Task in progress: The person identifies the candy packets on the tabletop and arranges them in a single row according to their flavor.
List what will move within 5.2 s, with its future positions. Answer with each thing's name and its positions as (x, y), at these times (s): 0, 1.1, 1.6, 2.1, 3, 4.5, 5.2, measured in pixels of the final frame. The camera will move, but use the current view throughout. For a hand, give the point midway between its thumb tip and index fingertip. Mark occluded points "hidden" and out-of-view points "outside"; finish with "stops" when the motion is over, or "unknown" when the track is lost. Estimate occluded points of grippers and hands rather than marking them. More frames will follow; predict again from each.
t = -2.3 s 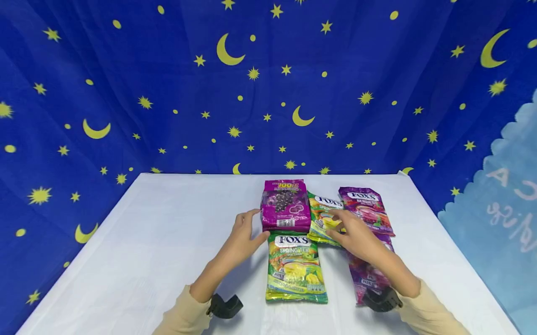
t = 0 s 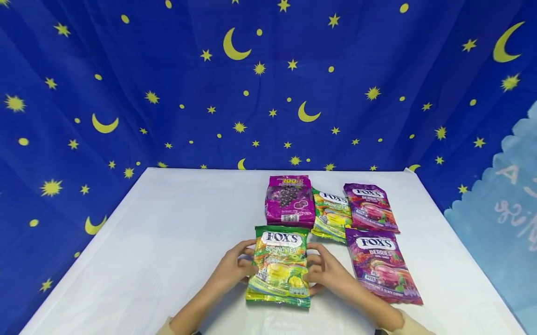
green Fox's Spring Tea candy packet: (280, 265) (236, 239) (222, 228) (209, 219) (200, 206) stops
left hand: (256, 255) (212, 235) (197, 226) (185, 216) (176, 204) (183, 201) (236, 210)
right hand: (301, 261) (258, 234) (241, 225) (227, 216) (217, 205) (225, 215) (255, 219)

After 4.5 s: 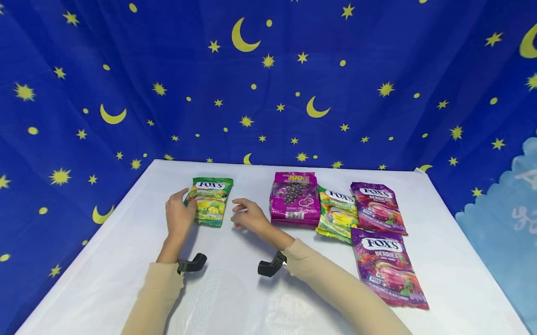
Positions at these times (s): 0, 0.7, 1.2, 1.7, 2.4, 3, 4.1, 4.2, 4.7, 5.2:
left hand: (188, 195) (240, 206) (277, 208) (310, 214) (326, 209) (327, 210) (323, 207) (323, 207) (319, 203) (319, 202)
right hand: (229, 211) (259, 215) (298, 211) (333, 205) (354, 207) (356, 211) (358, 211) (358, 210) (361, 205) (364, 203)

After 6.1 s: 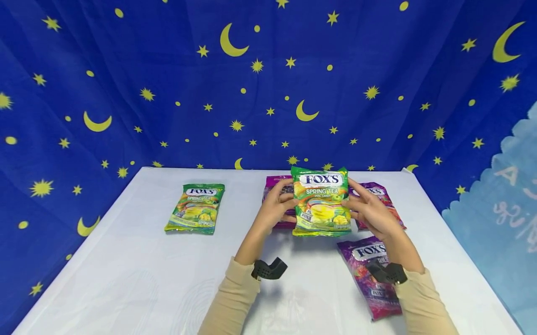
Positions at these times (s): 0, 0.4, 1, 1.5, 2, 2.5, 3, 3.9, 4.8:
green Fox's Spring Tea candy packet: (321, 202) (320, 200) (320, 199) (320, 200) (313, 201) (283, 212) (243, 206) (231, 210) (233, 212)
left hand: (294, 189) (293, 187) (292, 185) (292, 185) (289, 185) (264, 196) (223, 188) (216, 199) (218, 199)
right hand: (341, 189) (341, 187) (340, 187) (340, 187) (336, 189) (308, 199) (265, 189) (250, 198) (245, 203)

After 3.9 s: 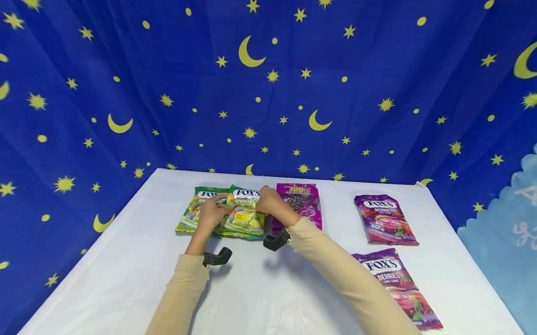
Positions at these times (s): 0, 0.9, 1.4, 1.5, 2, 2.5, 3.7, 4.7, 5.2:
magenta Lot 100 blackcurrant gummy packet: (300, 207) (300, 207) (300, 207) (307, 211) (304, 211) (302, 212) (307, 210) (310, 203) (312, 201)
left hand: (226, 202) (228, 203) (259, 199) (264, 201) (275, 202) (276, 201) (280, 200) (281, 194) (281, 192)
right hand: (260, 203) (255, 208) (271, 190) (277, 189) (310, 196) (312, 209) (318, 210) (321, 205) (323, 203)

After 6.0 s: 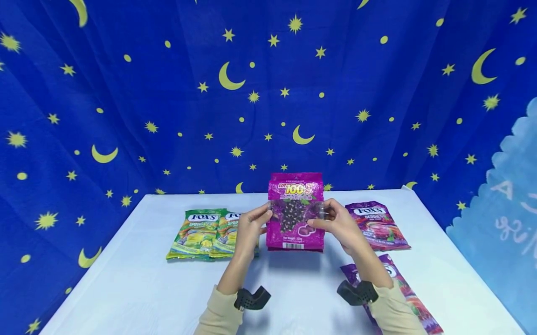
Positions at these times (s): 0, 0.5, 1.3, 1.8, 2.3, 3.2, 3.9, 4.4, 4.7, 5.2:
magenta Lot 100 blackcurrant gummy packet: (295, 212) (293, 215) (283, 220) (278, 224) stops
purple Fox's Berries candy packet: (391, 296) (391, 296) (391, 296) (391, 296) (391, 296) (391, 296) (390, 296) (383, 299) (378, 299) (362, 296)
left hand: (268, 207) (268, 210) (264, 214) (260, 220) (258, 221) (309, 264) (346, 294) (351, 293) (349, 292) (338, 284)
right hand: (311, 215) (309, 221) (298, 221) (292, 223) (295, 225) (332, 248) (393, 267) (397, 283) (394, 285) (383, 282)

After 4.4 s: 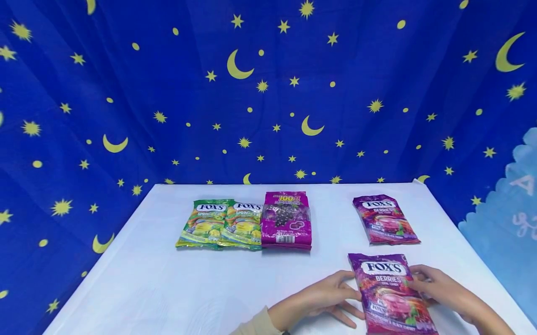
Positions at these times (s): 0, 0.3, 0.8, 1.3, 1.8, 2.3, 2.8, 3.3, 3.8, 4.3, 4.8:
purple Fox's Berries candy packet: (391, 294) (386, 294) (370, 290) (357, 278) (332, 256) (318, 234) (316, 233) (316, 232) (319, 233) (330, 230) (336, 224)
left hand: (358, 286) (356, 285) (345, 278) (332, 264) (309, 241) (294, 220) (292, 221) (292, 222) (295, 222) (307, 219) (314, 213)
right hand: (405, 278) (402, 280) (391, 277) (374, 264) (351, 242) (336, 222) (335, 221) (333, 222) (336, 222) (350, 221) (354, 215)

